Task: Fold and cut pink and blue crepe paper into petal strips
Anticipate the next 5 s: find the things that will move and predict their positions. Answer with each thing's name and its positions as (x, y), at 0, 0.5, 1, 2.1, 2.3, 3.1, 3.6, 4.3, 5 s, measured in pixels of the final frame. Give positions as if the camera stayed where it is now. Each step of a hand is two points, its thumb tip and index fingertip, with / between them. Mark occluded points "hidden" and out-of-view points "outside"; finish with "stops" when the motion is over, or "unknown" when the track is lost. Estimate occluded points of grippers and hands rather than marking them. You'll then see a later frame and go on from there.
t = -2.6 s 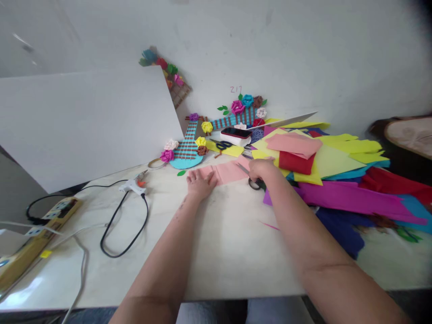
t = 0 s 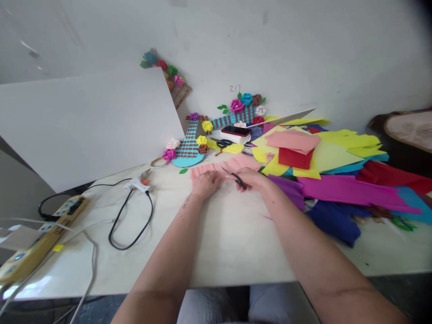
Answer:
black-handled scissors: (235, 177) (240, 175) (245, 182) (225, 180) (225, 180) (221, 179) stops
right hand: (224, 175)/(233, 183) (233, 173)/(239, 181) (238, 181)/(246, 188) (221, 173)/(226, 188) (221, 171)/(225, 186) (220, 170)/(220, 185) stops

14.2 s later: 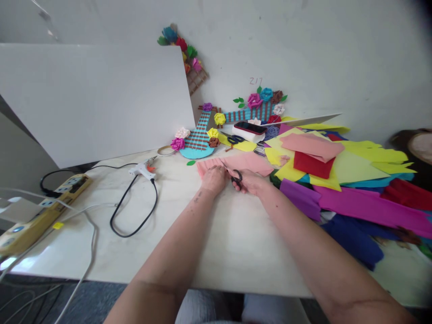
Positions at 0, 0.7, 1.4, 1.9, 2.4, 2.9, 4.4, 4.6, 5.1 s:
left hand: (225, 173)/(224, 172) (226, 173)/(225, 173) (226, 173)/(225, 174) (226, 173)/(226, 175) (226, 173)/(226, 174) (225, 174)/(226, 173) (208, 168)/(196, 170) (208, 169)/(198, 171) (206, 170)/(205, 167)

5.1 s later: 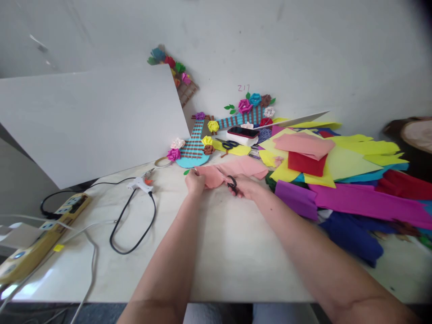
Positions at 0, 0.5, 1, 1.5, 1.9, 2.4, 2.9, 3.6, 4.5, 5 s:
left hand: (202, 178)/(201, 175) (203, 174)/(201, 173) (204, 169)/(205, 168) (208, 163)/(207, 165) (207, 164)/(206, 163) (203, 162)/(204, 160) (200, 162)/(200, 159) (203, 162)/(203, 163) stops

